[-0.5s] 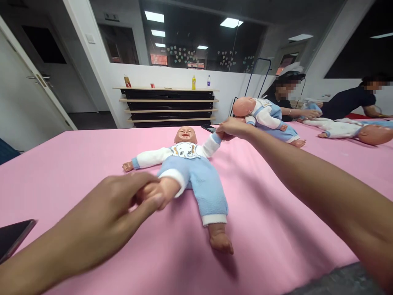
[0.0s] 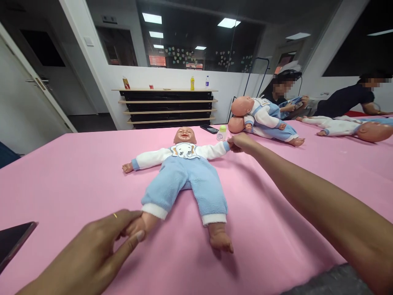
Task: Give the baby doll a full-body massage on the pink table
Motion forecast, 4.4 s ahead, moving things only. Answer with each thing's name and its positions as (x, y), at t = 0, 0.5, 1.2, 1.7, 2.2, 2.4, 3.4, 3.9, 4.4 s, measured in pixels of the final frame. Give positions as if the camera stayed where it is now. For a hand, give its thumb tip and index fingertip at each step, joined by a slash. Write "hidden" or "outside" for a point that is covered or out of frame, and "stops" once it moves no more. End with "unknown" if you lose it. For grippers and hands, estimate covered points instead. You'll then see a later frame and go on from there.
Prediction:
left hand: (142, 232)/(145, 224) (194, 165)/(187, 172) (159, 256)/(154, 262) (227, 137)/(224, 138) unknown
right hand: (228, 141)/(229, 143) (185, 145)/(188, 143) (232, 148)/(234, 151) (233, 146)/(232, 148) (236, 148)/(232, 149) (237, 147)/(233, 152) stops

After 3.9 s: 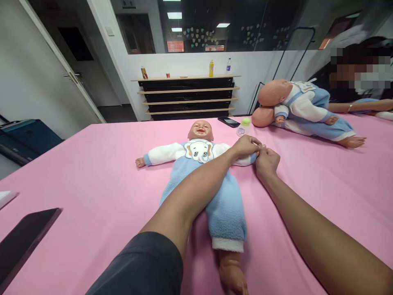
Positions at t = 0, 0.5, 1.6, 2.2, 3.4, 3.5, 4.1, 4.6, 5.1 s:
left hand: (262, 148)/(264, 146) (261, 149)/(263, 148) (258, 144)/(257, 145) (259, 144)/(257, 145) (258, 148)/(259, 147) (258, 144)/(257, 145) (258, 143)/(255, 145) (259, 140)/(255, 146) (251, 123)/(249, 127)
right hand: (265, 146)/(259, 154) (266, 144)/(258, 152) (261, 144)/(257, 153) (260, 144)/(257, 153) (263, 144)/(257, 154) (262, 143)/(257, 153) (261, 146)/(256, 153) (259, 145)/(254, 151) (254, 147)/(263, 144)

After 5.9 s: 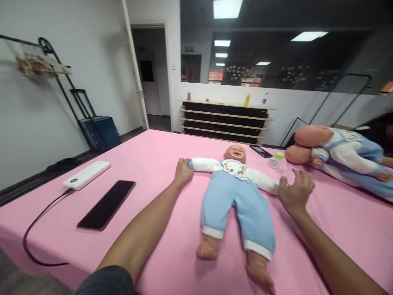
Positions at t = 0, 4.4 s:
left hand: (188, 168)/(192, 161) (192, 157)/(193, 159)

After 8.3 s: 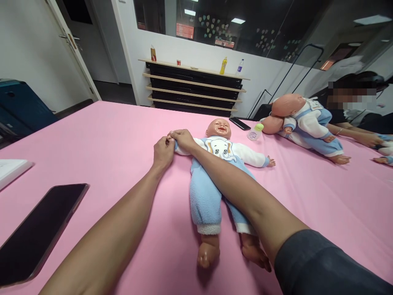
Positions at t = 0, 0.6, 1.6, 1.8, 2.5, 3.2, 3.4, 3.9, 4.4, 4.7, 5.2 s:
baby doll in blue and white outfit: (219, 166) (219, 165) (218, 165) (218, 165) (219, 166) (219, 166) (221, 166) (226, 171) (251, 186) (251, 184) (239, 169)
left hand: (171, 138)/(173, 142) (169, 138)/(172, 144) (170, 137)/(173, 143) (170, 137)/(172, 142) (172, 138)/(173, 142) (169, 139)/(167, 133) (166, 140)/(165, 133) (171, 143)/(166, 132) (237, 264)/(243, 240) (224, 263)/(234, 236) (229, 228)/(232, 208)
right hand: (169, 133)/(169, 138) (168, 135)/(169, 139) (169, 134)/(169, 139) (169, 133)/(169, 138) (171, 131)/(170, 138) (177, 132)/(176, 128) (188, 138)/(186, 132) (253, 276)/(255, 249) (267, 265)/(261, 247) (279, 264)/(274, 245) (258, 229)/(251, 219)

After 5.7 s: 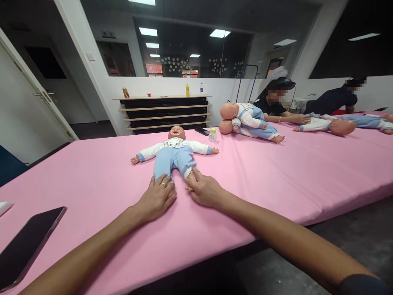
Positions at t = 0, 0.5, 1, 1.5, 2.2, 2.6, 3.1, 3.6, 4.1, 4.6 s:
left hand: (176, 194)/(178, 189) (177, 193)/(182, 190) (175, 196)/(175, 184) (173, 202)/(183, 191) (169, 201)/(174, 204) (171, 201)/(180, 197) (174, 200)/(178, 204) (174, 200)/(181, 202) (170, 203)/(184, 190) (176, 200)/(184, 184)
right hand: (192, 189)/(187, 181) (187, 182)/(180, 175) (192, 185)/(188, 179) (186, 199)/(183, 190) (186, 194)/(187, 191) (190, 195)/(186, 192) (186, 196)/(187, 197) (188, 196)/(183, 197) (189, 197)/(185, 195) (186, 196)/(186, 191)

